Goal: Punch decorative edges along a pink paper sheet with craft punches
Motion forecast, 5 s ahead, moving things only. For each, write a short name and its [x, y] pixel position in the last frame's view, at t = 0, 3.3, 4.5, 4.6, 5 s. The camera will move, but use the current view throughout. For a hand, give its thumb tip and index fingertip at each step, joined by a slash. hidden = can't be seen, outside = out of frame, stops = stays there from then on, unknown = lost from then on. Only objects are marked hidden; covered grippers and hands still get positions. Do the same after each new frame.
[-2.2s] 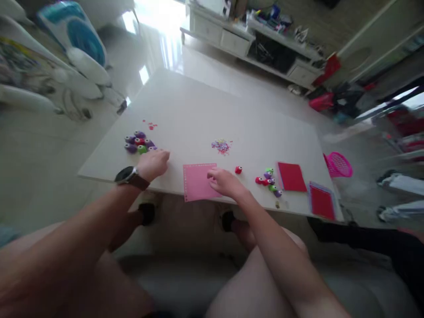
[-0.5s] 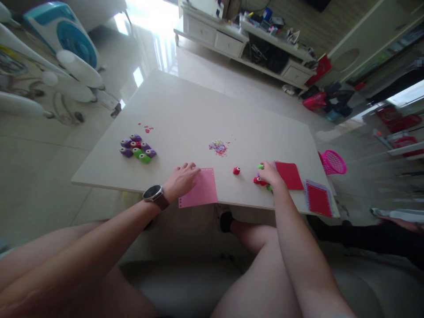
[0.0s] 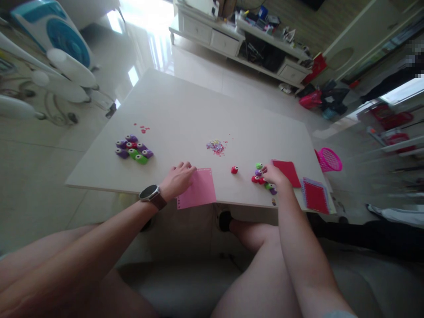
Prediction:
purple craft punch: [258, 173] hidden [253, 173] [250, 173] [241, 177]
left hand: [191, 180]/[196, 173] [200, 174]/[205, 168] [197, 176]/[203, 178] stops
right hand: [262, 177]/[261, 173] [249, 172]/[249, 168] [255, 177]/[251, 172] [252, 176]/[248, 172] [244, 180]/[238, 178]

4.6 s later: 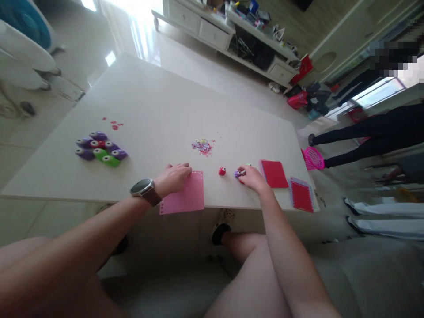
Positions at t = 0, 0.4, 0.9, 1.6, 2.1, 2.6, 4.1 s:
red craft punch: [223, 171] [223, 171] [223, 171] [220, 173] [214, 177] [211, 177] [208, 179]
purple craft punch: [238, 174] [229, 178] [227, 179] [232, 175] [236, 173] stops
left hand: [181, 179]/[188, 180] [180, 180]/[190, 179] [180, 183]/[191, 180] [180, 183]/[192, 180] [181, 184]/[193, 180] [182, 184]/[194, 180] [200, 181]/[198, 184]
right hand: [241, 177]/[236, 173] [232, 182]/[226, 179] [232, 181]/[225, 178] [218, 176]/[216, 174] [215, 179]/[213, 178] [212, 180]/[210, 178] [207, 179]/[210, 177]

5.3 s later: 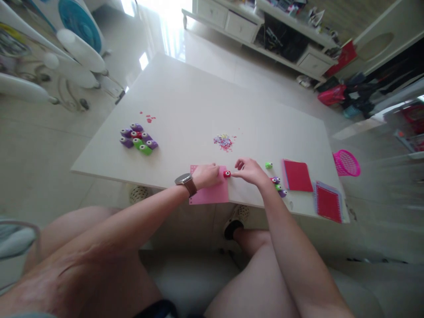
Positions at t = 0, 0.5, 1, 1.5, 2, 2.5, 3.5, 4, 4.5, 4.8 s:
red craft punch: [227, 174] [239, 171] hidden hidden hidden hidden hidden [237, 164] [239, 174] [227, 163]
left hand: [222, 177]/[216, 176] [218, 180]/[216, 177] [214, 180]/[213, 177] [213, 179]/[212, 178] [213, 180]/[212, 178] [212, 179]/[211, 177] [209, 180]/[209, 177] [210, 179]/[210, 176] [216, 174]/[219, 174] [226, 170]/[227, 165]
right hand: [230, 175]/[232, 170] [241, 173]/[238, 172] [232, 177]/[225, 175] [233, 178]/[223, 176] [234, 177]/[225, 177] [232, 177]/[224, 177] [234, 170]/[229, 157] [238, 169]/[233, 165] [242, 178]/[236, 176] [226, 168]/[226, 162]

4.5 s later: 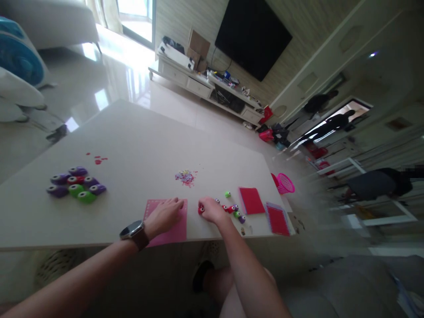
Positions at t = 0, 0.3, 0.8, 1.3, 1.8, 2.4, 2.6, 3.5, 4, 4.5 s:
red craft punch: [201, 208] [187, 199] [180, 191] [179, 194] [178, 195] [175, 195] [176, 196] [178, 194] [175, 194] [174, 194]
left hand: [177, 213]/[181, 211] [187, 207]/[189, 201] [184, 196]/[184, 191] [183, 197]/[181, 196] [182, 199]/[180, 197] [180, 200]/[179, 198] [180, 200]/[179, 198] [181, 199]/[180, 195] [184, 198]/[183, 196] [181, 200]/[181, 193]
right hand: [204, 212]/[199, 211] [187, 205]/[187, 199] [182, 193]/[187, 190] [181, 191]/[185, 192] [179, 193]/[184, 192] [178, 194]/[183, 193] [179, 194]/[184, 193] [180, 193]/[184, 192] [181, 193]/[187, 192] [177, 198]/[186, 190]

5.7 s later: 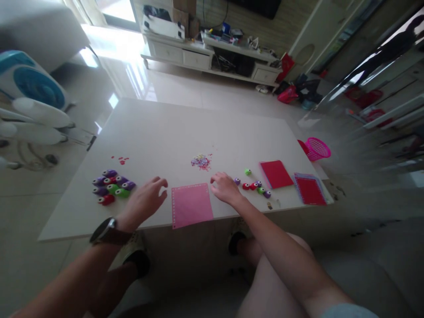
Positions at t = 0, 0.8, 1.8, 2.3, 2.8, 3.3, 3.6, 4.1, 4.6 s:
purple craft punch: [237, 181] [221, 189] [209, 183] [208, 187] [209, 199] [208, 201] [207, 200] stops
left hand: [166, 191]/[168, 189] [189, 200]/[186, 191] [186, 193]/[190, 191] [187, 193]/[191, 190] [187, 195]/[193, 187] [197, 204]/[196, 202] [198, 204]/[197, 201] [199, 205]/[197, 201] [205, 195]/[197, 200]
right hand: [213, 186]/[212, 185] [224, 192]/[219, 188] [214, 186]/[209, 184] [211, 190]/[207, 188] [212, 200]/[208, 201] [207, 200]/[209, 197] [207, 201]/[209, 199] [205, 199]/[207, 197] [204, 198]/[207, 196]

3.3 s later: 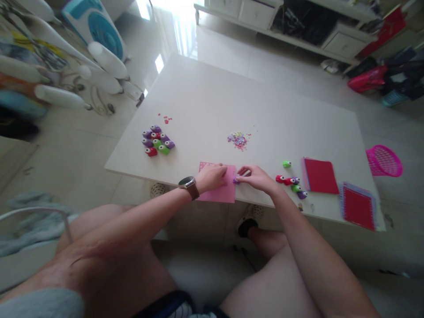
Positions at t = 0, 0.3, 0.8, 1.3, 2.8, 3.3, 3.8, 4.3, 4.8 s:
pink paper sheet: [217, 183] [217, 182] [218, 183] [217, 183] [217, 182] [217, 182] [217, 182] [230, 175] [228, 173]
purple craft punch: [236, 180] [235, 179] [234, 178] [234, 177] [252, 175] [251, 177] [253, 177] [241, 168] [193, 154]
left hand: [224, 180]/[223, 178] [225, 181]/[223, 178] [225, 182]/[223, 177] [234, 174]/[224, 176] [225, 178]/[225, 175] [225, 179]/[225, 174] [224, 178]/[224, 175] [241, 174]/[239, 165] [196, 159]/[196, 155]
right hand: [235, 180]/[237, 177] [234, 180]/[236, 179] [234, 178]/[235, 176] [233, 176]/[235, 176] [253, 177]/[249, 175] [249, 182]/[240, 181] [252, 176]/[250, 168] [244, 175]/[242, 169] [237, 177]/[233, 173]

